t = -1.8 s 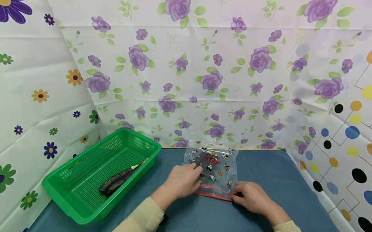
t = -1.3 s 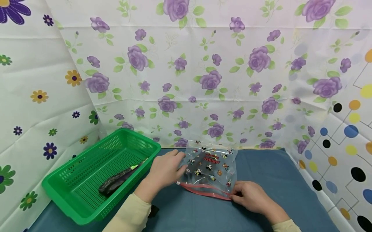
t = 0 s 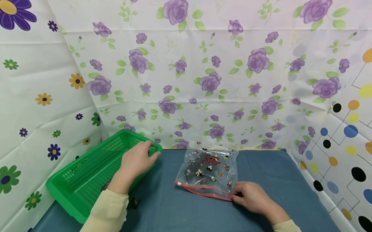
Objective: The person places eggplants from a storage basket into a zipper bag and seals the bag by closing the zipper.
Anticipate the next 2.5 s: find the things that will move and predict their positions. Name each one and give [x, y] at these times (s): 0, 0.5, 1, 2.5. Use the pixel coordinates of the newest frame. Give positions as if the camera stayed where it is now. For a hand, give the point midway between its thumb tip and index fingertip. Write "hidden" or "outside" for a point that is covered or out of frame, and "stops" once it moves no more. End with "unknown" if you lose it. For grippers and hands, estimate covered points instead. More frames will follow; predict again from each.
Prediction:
left hand: [156, 149] [146, 148] [142, 148] [127, 159]

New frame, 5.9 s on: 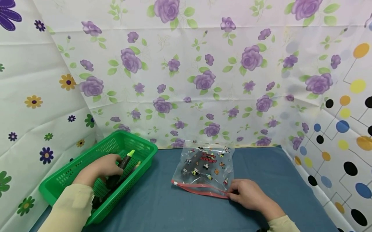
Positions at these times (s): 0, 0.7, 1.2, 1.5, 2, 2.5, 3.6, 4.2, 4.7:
dark eggplant with bright green stem: [119, 169] [119, 164] [122, 156] [125, 155] [132, 154] [138, 155] [149, 159] [156, 162] [164, 167]
left hand: [123, 164] [122, 158] [125, 151] [128, 151] [135, 151] [141, 151] [152, 154] [158, 158] [165, 163]

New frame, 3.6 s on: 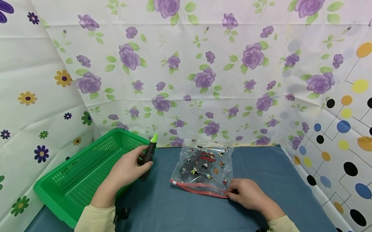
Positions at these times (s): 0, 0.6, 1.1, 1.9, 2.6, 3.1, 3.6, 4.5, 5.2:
dark eggplant with bright green stem: [148, 158] [155, 162] [163, 167] [176, 174] [186, 183] [193, 191] [194, 195] stops
left hand: [151, 153] [157, 157] [164, 162] [177, 171] [187, 181] [192, 191] [194, 194] stops

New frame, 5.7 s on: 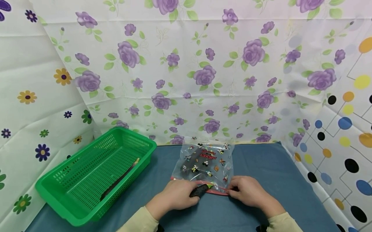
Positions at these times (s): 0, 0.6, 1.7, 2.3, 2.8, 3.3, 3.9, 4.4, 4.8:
dark eggplant with bright green stem: [198, 192] [199, 192] [200, 190] [201, 189] [201, 189] [202, 189] [204, 187] [205, 185] [206, 184]
left hand: [198, 190] [198, 192] [193, 194] [194, 196] [195, 196] [196, 198] [199, 197] [201, 197] [202, 197]

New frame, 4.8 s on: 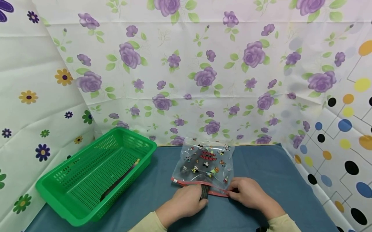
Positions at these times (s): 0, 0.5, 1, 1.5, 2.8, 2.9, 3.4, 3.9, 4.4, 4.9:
dark eggplant with bright green stem: [206, 185] [207, 183] [207, 182] [208, 180] [210, 177] [210, 176] [212, 174] [213, 172] stops
left hand: [202, 198] [203, 196] [203, 194] [200, 197] [201, 193] [201, 193] [202, 189] stops

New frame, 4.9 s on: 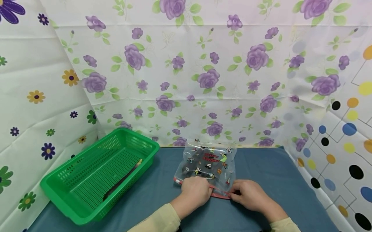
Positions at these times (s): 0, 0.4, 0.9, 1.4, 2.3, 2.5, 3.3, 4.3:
left hand: [203, 190] [202, 193] [197, 180] [185, 157] [166, 140] [162, 138] [150, 140] [136, 150]

